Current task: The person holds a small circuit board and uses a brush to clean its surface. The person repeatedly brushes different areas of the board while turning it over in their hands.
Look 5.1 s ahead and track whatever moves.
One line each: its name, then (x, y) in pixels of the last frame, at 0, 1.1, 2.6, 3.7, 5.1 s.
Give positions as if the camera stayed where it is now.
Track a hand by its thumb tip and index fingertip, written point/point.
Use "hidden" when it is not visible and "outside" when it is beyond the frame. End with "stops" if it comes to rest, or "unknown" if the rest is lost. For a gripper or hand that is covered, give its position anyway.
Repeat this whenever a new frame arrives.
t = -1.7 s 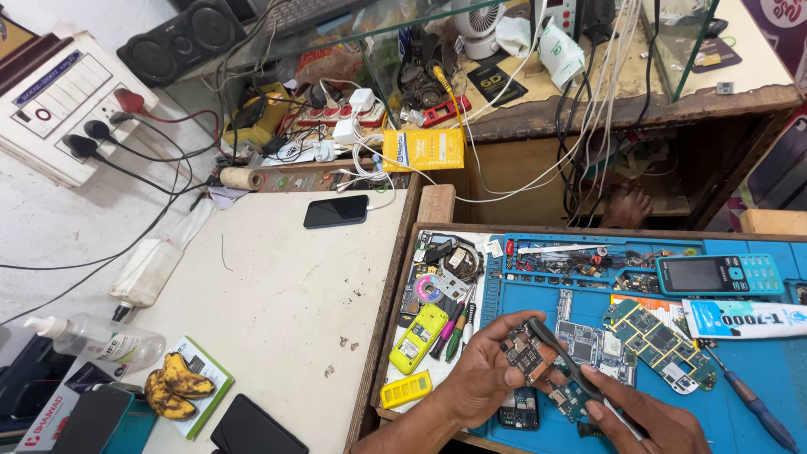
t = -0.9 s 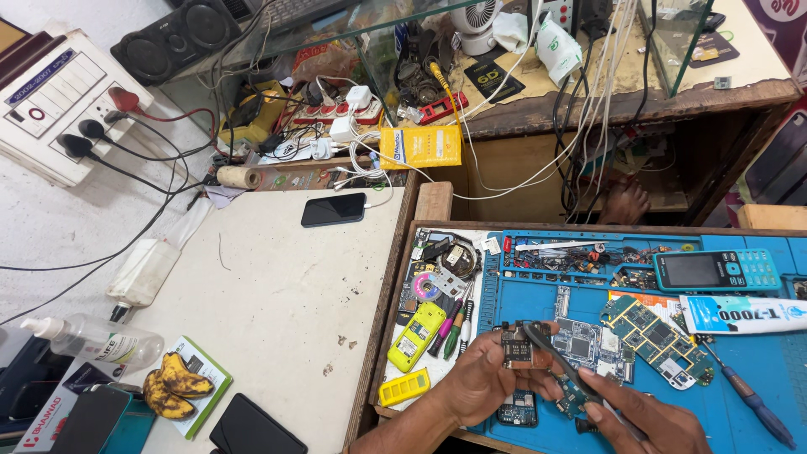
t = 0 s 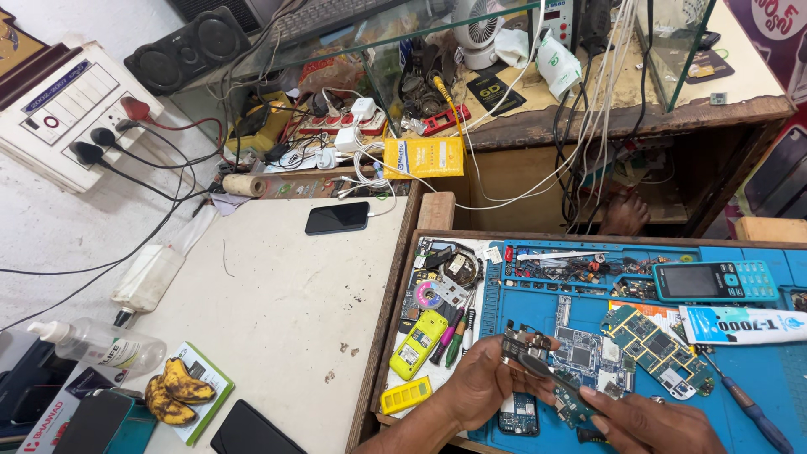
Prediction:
small circuit board with copper shielding: (528, 351) (531, 345) (511, 329) stops
dark gray toothbrush: (577, 392) (574, 400) (565, 381) (569, 384) (584, 392)
left hand: (488, 340)/(551, 349) (507, 360)/(550, 338) (533, 361)/(496, 301) (531, 363)/(510, 300) (471, 312)/(543, 331)
right hand: (599, 425)/(588, 386) (596, 430)/(584, 387) (581, 415)/(574, 376) (583, 417)/(577, 378) (588, 418)/(585, 375)

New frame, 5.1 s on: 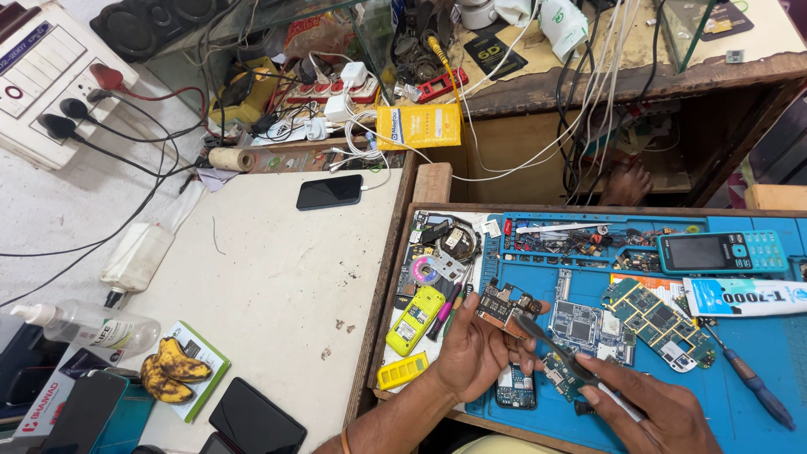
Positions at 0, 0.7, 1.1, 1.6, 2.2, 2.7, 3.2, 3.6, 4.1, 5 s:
small circuit board with copper shielding: (508, 308) (534, 331) (533, 332) (538, 338) (534, 326) (534, 320) (526, 314) (521, 310) (521, 308) (532, 316)
left hand: (467, 291)/(542, 309) (489, 316)/(558, 330) (489, 319)/(557, 332) (498, 334)/(559, 328) (525, 345)/(540, 296) (538, 357)/(528, 282) (538, 354)/(518, 281) (535, 348)/(509, 278) (536, 345)/(509, 274) (539, 351)/(526, 279)

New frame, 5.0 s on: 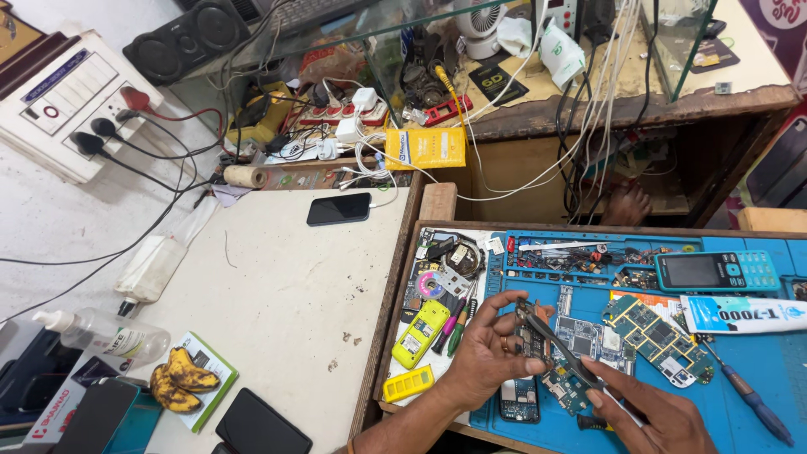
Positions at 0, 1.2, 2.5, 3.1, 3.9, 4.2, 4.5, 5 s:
small circuit board with copper shielding: (533, 330) (542, 340) (509, 317) (511, 318) (539, 337) (539, 336) (533, 323) (534, 326)
dark gray toothbrush: (583, 370) (617, 337) (599, 339) (587, 359) (594, 357) (594, 356) (596, 352) (597, 350)
left hand: (540, 365)/(527, 294) (553, 377)/(541, 301) (504, 314)/(508, 306) (507, 318)/(512, 311) (532, 341)/(540, 340) (531, 337)/(538, 337) (524, 329)/(532, 326) (522, 331)/(531, 329)
right hand: (592, 399)/(589, 359) (625, 387)/(611, 359) (611, 372)/(613, 333) (595, 384)/(591, 353) (602, 383)/(602, 349) (601, 383)/(601, 348) (604, 381)/(602, 344) (609, 385)/(608, 343)

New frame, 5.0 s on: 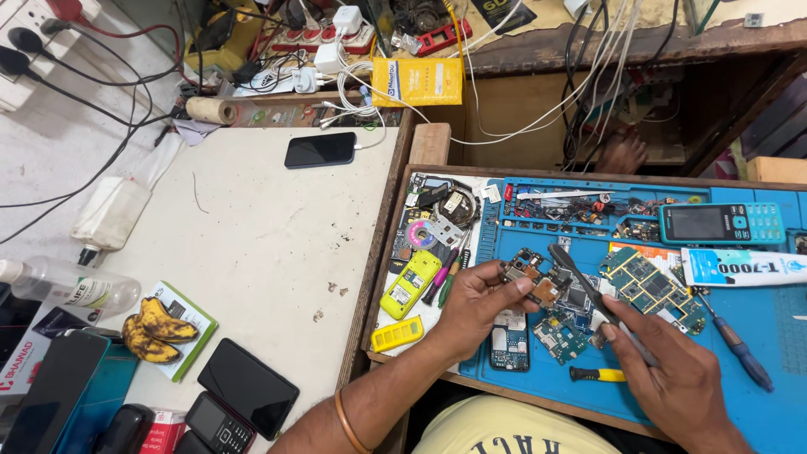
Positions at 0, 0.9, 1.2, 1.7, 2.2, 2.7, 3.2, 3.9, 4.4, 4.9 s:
small circuit board with copper shielding: (536, 279) (536, 286) (536, 285) (526, 275) (522, 274) (520, 270) (538, 294) (543, 300) (533, 286) (530, 277)
dark gray toothbrush: (599, 303) (590, 309) (590, 308) (581, 318) (586, 310) (572, 317) (591, 307) (585, 310) (584, 312) (619, 287)
left hand: (523, 284)/(531, 281) (527, 288)/(532, 287) (527, 288)/(534, 285) (517, 278)/(526, 276) (516, 278)/(521, 276) (514, 275)/(521, 274) (531, 293)/(535, 292) (535, 300)/(539, 302) (526, 286)/(533, 282) (522, 285)/(530, 278)
right hand: (609, 338)/(612, 296) (594, 339)/(597, 306) (600, 336)/(598, 307) (590, 344)/(589, 304) (593, 339)/(597, 302) (583, 346)/(581, 308) (598, 335)/(601, 303) (593, 339)/(597, 305) (591, 341)/(593, 309) (627, 335)/(617, 305)

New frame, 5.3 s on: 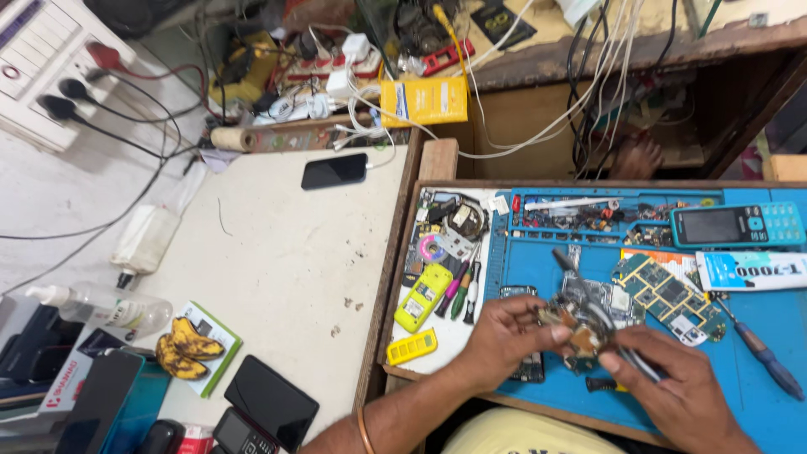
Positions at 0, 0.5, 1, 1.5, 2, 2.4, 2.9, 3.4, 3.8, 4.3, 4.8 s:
small circuit board with copper shielding: (576, 330) (581, 345) (589, 332) (594, 332) (587, 336) (585, 338) (586, 339) (587, 338) (582, 351) (592, 339) (588, 345)
dark gray toothbrush: (605, 320) (593, 324) (603, 314) (603, 316) (598, 320) (594, 322) (597, 321) (601, 320) (594, 334) (600, 318) (597, 321)
left hand: (560, 332)/(566, 321) (564, 349)/(571, 335) (551, 323)/(559, 321) (550, 326)/(560, 321) (552, 322)/(557, 317) (549, 325)/(556, 320) (550, 326)/(556, 321) (556, 331)/(563, 313) (562, 342)/(568, 333) (561, 339)/(570, 320) (566, 348)/(571, 332)
right hand: (607, 364)/(606, 344) (602, 368)/(596, 354) (612, 356)/(611, 352) (614, 360)/(611, 362) (605, 358)/(603, 353) (600, 356)/(603, 357) (608, 366)/(611, 366) (610, 365)/(609, 365) (598, 376)/(601, 369) (616, 365)/(608, 372) (608, 368)/(603, 367)

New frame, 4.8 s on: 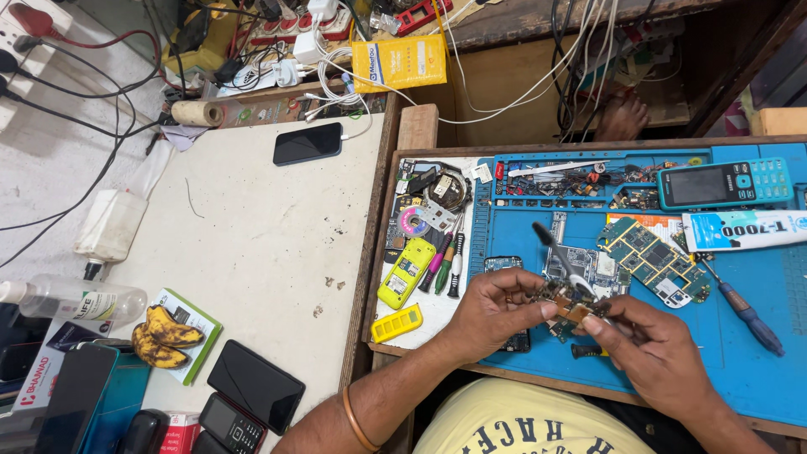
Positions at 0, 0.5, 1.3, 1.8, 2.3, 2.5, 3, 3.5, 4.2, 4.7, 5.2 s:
small circuit board with copper shielding: (571, 306) (576, 335) (569, 311) (563, 309) (562, 305) (562, 302) (555, 306) (555, 302) (554, 301) (554, 301) (560, 291)
dark gray toothbrush: (580, 281) (617, 298) (576, 292) (564, 290) (565, 286) (566, 281) (563, 289) (565, 286) (562, 286) (562, 286) (579, 271)
left hand: (549, 311)/(554, 295) (541, 328)/(556, 315) (550, 312)/(547, 299) (540, 299)/(549, 292) (542, 299)/(553, 287) (541, 296)/(548, 287) (540, 293)/(542, 292) (543, 291)/(547, 285) (538, 284)/(540, 285) (538, 284)/(544, 282) (540, 281)/(547, 269)
right hand: (591, 328)/(586, 326) (615, 335)/(610, 321) (587, 326)/(585, 315) (596, 327)/(587, 336) (592, 323)/(583, 329) (591, 323)/(583, 330) (579, 321)/(574, 322) (578, 320)/(574, 319) (574, 319)/(575, 322) (573, 320)/(576, 322) (596, 314)/(585, 311)

